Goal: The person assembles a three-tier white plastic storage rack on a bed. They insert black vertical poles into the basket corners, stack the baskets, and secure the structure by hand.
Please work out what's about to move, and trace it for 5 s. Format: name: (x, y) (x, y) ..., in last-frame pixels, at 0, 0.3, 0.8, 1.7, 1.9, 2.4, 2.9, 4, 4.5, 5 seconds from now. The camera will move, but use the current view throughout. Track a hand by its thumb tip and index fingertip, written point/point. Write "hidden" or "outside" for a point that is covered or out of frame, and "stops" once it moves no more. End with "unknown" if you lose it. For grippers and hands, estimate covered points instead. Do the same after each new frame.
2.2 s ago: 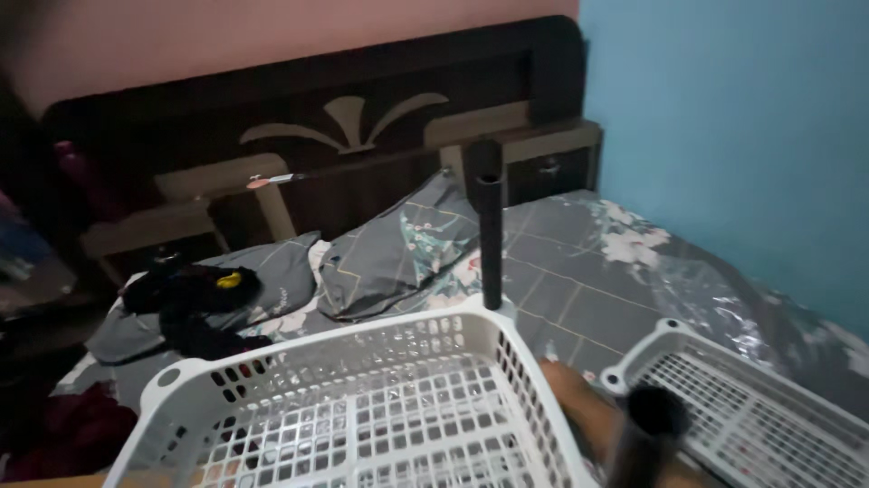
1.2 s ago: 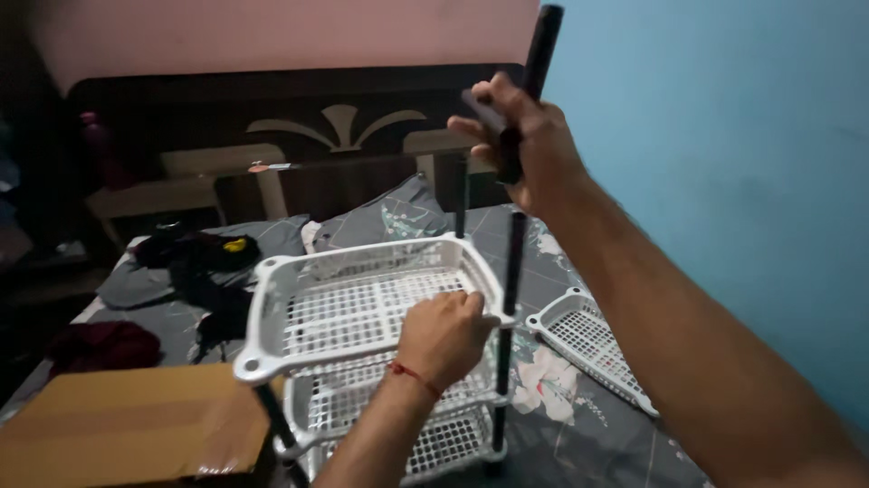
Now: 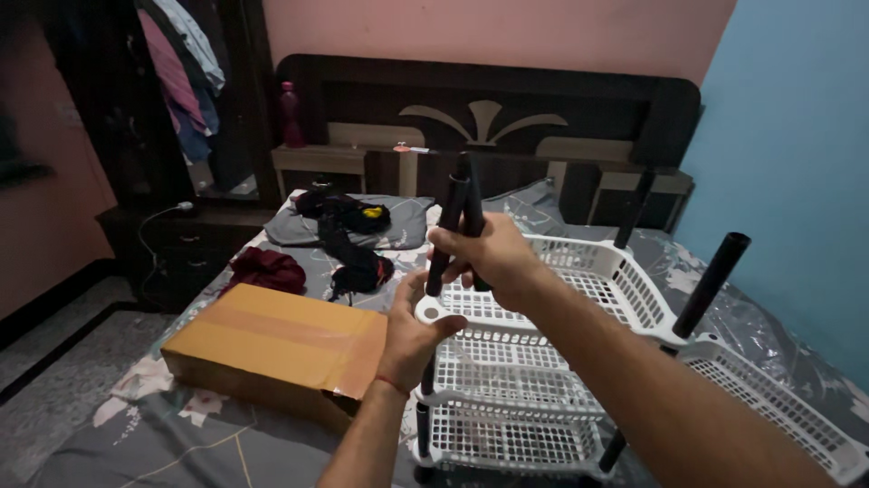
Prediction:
white tiered plastic rack: (523, 359) (522, 358) (520, 358) (530, 358) (527, 349) (527, 347) (541, 354) (533, 358) (522, 360) (518, 359)
black pole: (447, 233) (436, 257) (428, 261) (438, 256) (443, 259) (432, 256) (446, 262) stops
black pole: (474, 217) (463, 234) (445, 235) (442, 227) (439, 226) (435, 237) (445, 223) (469, 270) (467, 231) (458, 213)
left hand: (465, 316)/(436, 271) (469, 327)/(445, 266) (452, 301)/(447, 272) (461, 315)/(443, 287) (458, 322)/(450, 300) (451, 306)/(445, 287) (467, 321)/(450, 291) (449, 237)/(433, 224) (447, 253)/(437, 237) (447, 253)/(437, 235)
right hand: (433, 235)/(439, 244) (424, 261)/(431, 272) (416, 274)/(429, 272) (412, 262)/(420, 259) (418, 270)/(410, 260) (401, 271)/(415, 270) (419, 260)/(418, 253) (456, 269)/(455, 268) (476, 246)/(470, 232) (468, 198)/(464, 191)

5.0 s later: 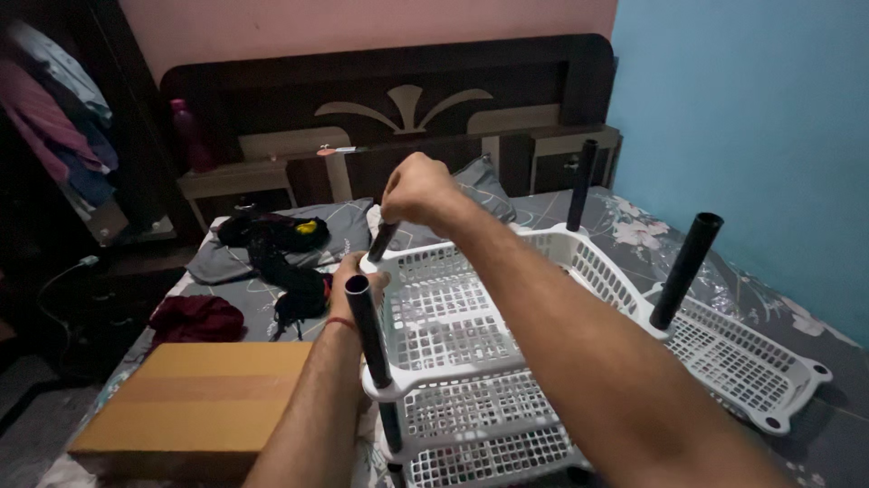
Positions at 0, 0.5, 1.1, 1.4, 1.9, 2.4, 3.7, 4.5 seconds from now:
white tiered plastic rack: (489, 373) (490, 374) (488, 375) (484, 373) (482, 377) (485, 377) (491, 373) (534, 398)
black pole: (386, 235) (382, 230) (372, 216) (374, 213) (369, 214) (367, 220) (377, 237) (377, 237)
left hand: (387, 275)/(372, 256) (390, 273)/(375, 243) (391, 277)/(378, 246) (386, 274)/(376, 248) (393, 269)/(380, 253) (383, 281)/(381, 267) (378, 255)/(366, 257) (571, 331)/(550, 327)
right hand: (392, 217)/(387, 208) (387, 214)/(392, 187) (348, 202)/(365, 189) (346, 201)/(354, 192) (336, 185)/(353, 213) (337, 216)/(334, 217) (376, 259)/(388, 234) (642, 301)/(656, 296)

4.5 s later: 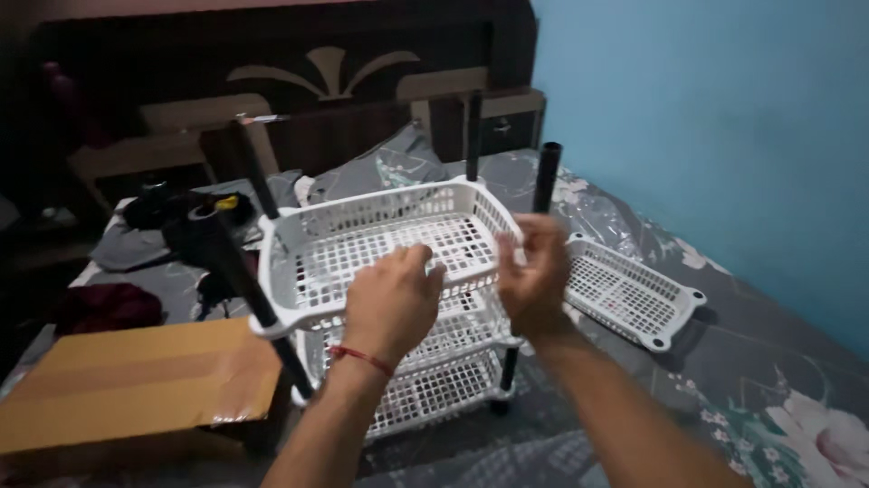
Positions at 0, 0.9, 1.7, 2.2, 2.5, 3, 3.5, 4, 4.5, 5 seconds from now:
white tiered plastic rack: (407, 325) (393, 296) (406, 328) (415, 343) (414, 348) (423, 332) stops
white plastic basket: (627, 291) (624, 291) (403, 94) (351, 184) (351, 173) (351, 175) (357, 166) (354, 161) (363, 163) (367, 162)
left hand: (441, 263)/(424, 262) (441, 280)/(420, 291) (450, 289)/(427, 305) (448, 304)/(431, 315) (437, 304)/(434, 287) (267, 275)/(148, 281) (262, 234)/(195, 204) (255, 232)/(203, 210) (252, 232)/(223, 224) (257, 231)/(233, 228)
right hand: (508, 232)/(518, 226) (626, 330)/(624, 328) (540, 138)/(526, 123) (471, 207)/(451, 191) (480, 195)/(465, 190) (477, 208)/(453, 176) (473, 172)/(454, 149) (469, 168)/(453, 164) (482, 166)/(463, 153) (488, 165)/(468, 152)

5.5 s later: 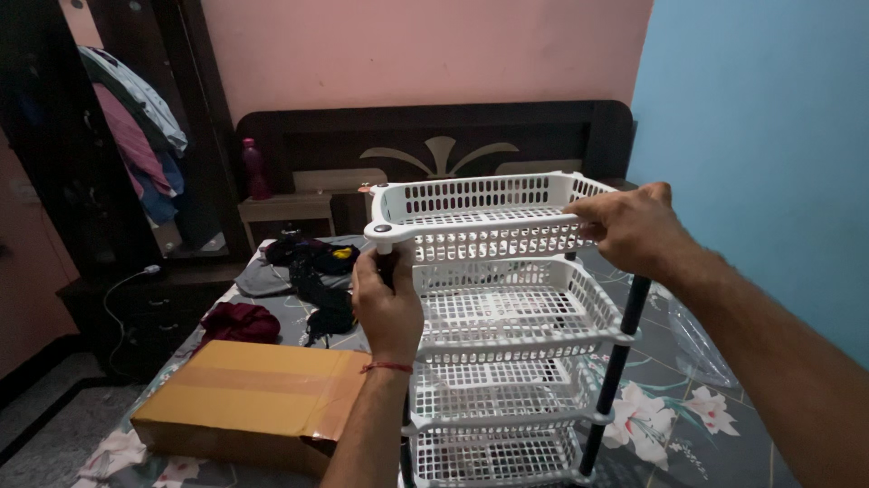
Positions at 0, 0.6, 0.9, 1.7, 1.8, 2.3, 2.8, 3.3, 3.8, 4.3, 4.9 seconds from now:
black pole: (387, 275) (390, 279) hidden hidden hidden hidden (396, 304) stops
white plastic basket: (489, 216) (490, 214) (490, 213) (486, 224) (486, 224) (488, 225) (484, 231) (471, 222) (482, 224) stops
left hand: (406, 251)/(390, 249) (382, 249)/(393, 251) (378, 250)/(393, 255) (375, 235)/(384, 241) (377, 239)/(376, 240) (423, 231)/(411, 215) (610, 245)/(614, 221) (603, 224)/(626, 214) (603, 234)/(625, 220) (597, 221)/(629, 215) (604, 228)/(634, 211)
right hand: (584, 229)/(565, 220) (589, 227)/(566, 221) (589, 226)/(566, 220) (582, 244)/(564, 238) (580, 248)/(564, 238) (579, 249)/(567, 235) (635, 251)/(649, 229) (629, 253)/(625, 237) (627, 254)/(615, 260) stops

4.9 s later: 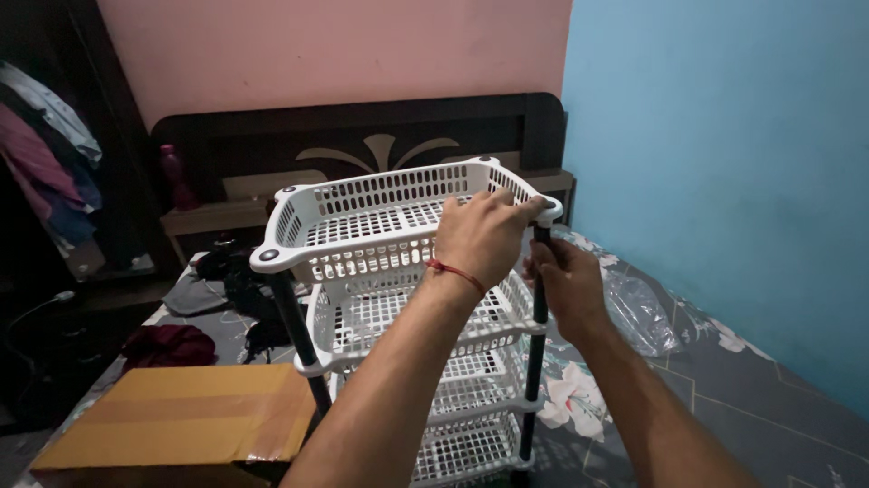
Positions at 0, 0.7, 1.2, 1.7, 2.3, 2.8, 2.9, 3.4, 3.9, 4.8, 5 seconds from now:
white tiered plastic rack: (441, 373) (441, 373) (441, 373) (441, 373) (441, 373) (432, 368) (434, 368) (425, 380) stops
left hand: (512, 219)/(540, 200) (531, 244)/(546, 202) (533, 244)/(530, 246) (540, 242)/(544, 225) (557, 225)/(531, 224) (563, 212)/(544, 214) (557, 221)/(543, 209) (549, 218)/(547, 192) (508, 335)/(506, 339) stops
right hand: (538, 247)/(529, 251) (539, 249)/(530, 252) (556, 186)/(527, 219) (561, 208)/(539, 214) (531, 275)/(528, 288) (522, 266)/(522, 275) (522, 265)/(522, 277) (528, 276)/(511, 284) (532, 271)/(527, 283) (534, 269)/(529, 280) (539, 269)/(532, 279)

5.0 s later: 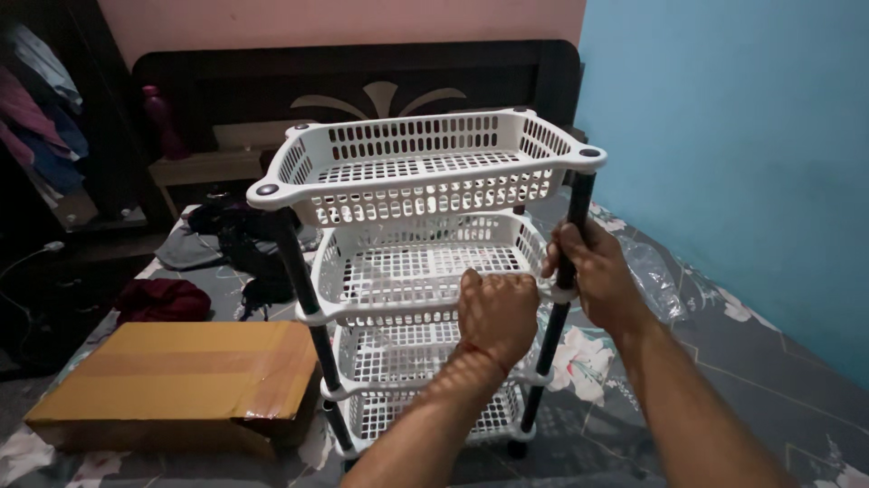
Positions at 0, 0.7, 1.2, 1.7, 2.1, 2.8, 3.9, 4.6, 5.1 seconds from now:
left hand: (526, 291)/(524, 293) (539, 293)/(527, 289) (529, 290)/(528, 294) (534, 298)/(526, 301) (529, 300)/(525, 300) (530, 302)/(524, 298) (525, 299)/(515, 292) (529, 302)/(518, 300) (540, 323)/(518, 313)
right hand: (564, 224)/(554, 235) (559, 231)/(551, 244) (562, 231)/(550, 241) (560, 240)/(554, 256) (563, 247)/(554, 260) (559, 210)/(562, 245) (549, 316)/(550, 291) (522, 343)/(525, 360) (526, 344)/(529, 369)

